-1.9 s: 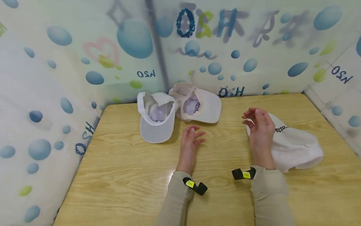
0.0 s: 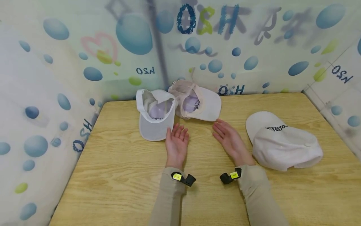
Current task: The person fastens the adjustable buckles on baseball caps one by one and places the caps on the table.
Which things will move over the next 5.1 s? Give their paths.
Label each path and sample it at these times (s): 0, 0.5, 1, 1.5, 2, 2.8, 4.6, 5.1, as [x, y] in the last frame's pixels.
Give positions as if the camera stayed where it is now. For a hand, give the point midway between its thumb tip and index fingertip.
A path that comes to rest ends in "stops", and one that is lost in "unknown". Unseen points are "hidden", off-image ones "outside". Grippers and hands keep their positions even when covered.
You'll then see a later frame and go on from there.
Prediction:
white baseball cap: [156, 114] [156, 113] [159, 111] [175, 100] [201, 97] [206, 94] [206, 117] [202, 120]
left hand: [170, 126] [169, 126] [175, 126] [189, 129] [204, 137] [173, 117] stops
right hand: [217, 121] [218, 121] [212, 122] [207, 119] [212, 122] [220, 123] unknown

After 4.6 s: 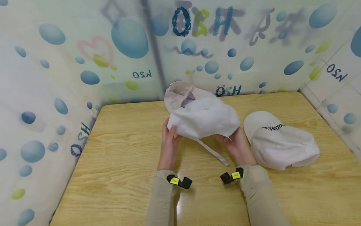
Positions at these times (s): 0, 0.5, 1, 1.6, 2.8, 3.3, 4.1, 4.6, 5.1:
white baseball cap: [203, 117] [199, 121] [199, 122] [194, 116] [195, 110] [197, 108] [193, 105] stops
left hand: [170, 121] [171, 120] [177, 123] [167, 117] [205, 152] [203, 143] [189, 126] [185, 121] [184, 119]

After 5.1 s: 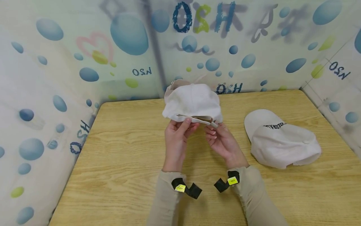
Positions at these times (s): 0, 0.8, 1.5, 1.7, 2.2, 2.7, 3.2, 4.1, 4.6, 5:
left hand: [185, 117] [196, 122] [198, 124] [198, 124] [198, 124] [197, 123] [195, 124] [197, 125] stops

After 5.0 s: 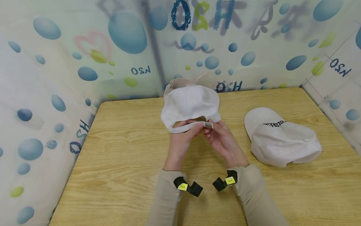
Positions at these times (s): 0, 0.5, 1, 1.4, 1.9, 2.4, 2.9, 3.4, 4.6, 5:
left hand: [198, 124] [199, 124] [190, 122] [191, 122] [192, 122] [197, 123] [193, 120] [193, 120] [194, 118] [190, 118]

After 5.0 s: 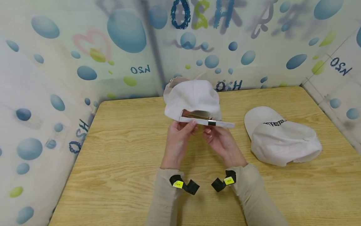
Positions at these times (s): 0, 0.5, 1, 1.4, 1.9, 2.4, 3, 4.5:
left hand: [190, 117] [191, 117] [192, 117] [193, 118] [195, 121] [196, 121] [195, 120] [194, 119]

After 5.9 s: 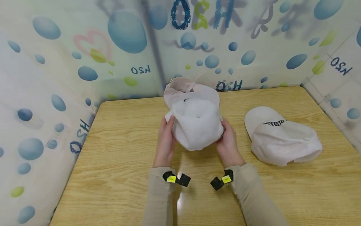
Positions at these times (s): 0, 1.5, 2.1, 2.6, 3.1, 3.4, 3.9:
white baseball cap: [195, 122] [135, 137] [134, 140] [132, 142] stops
left hand: [169, 114] [111, 131] [100, 135] [101, 132] [103, 122] [129, 113] [170, 116]
right hand: [215, 117] [155, 134] [152, 136] [147, 138] [157, 131] [176, 120] [207, 109]

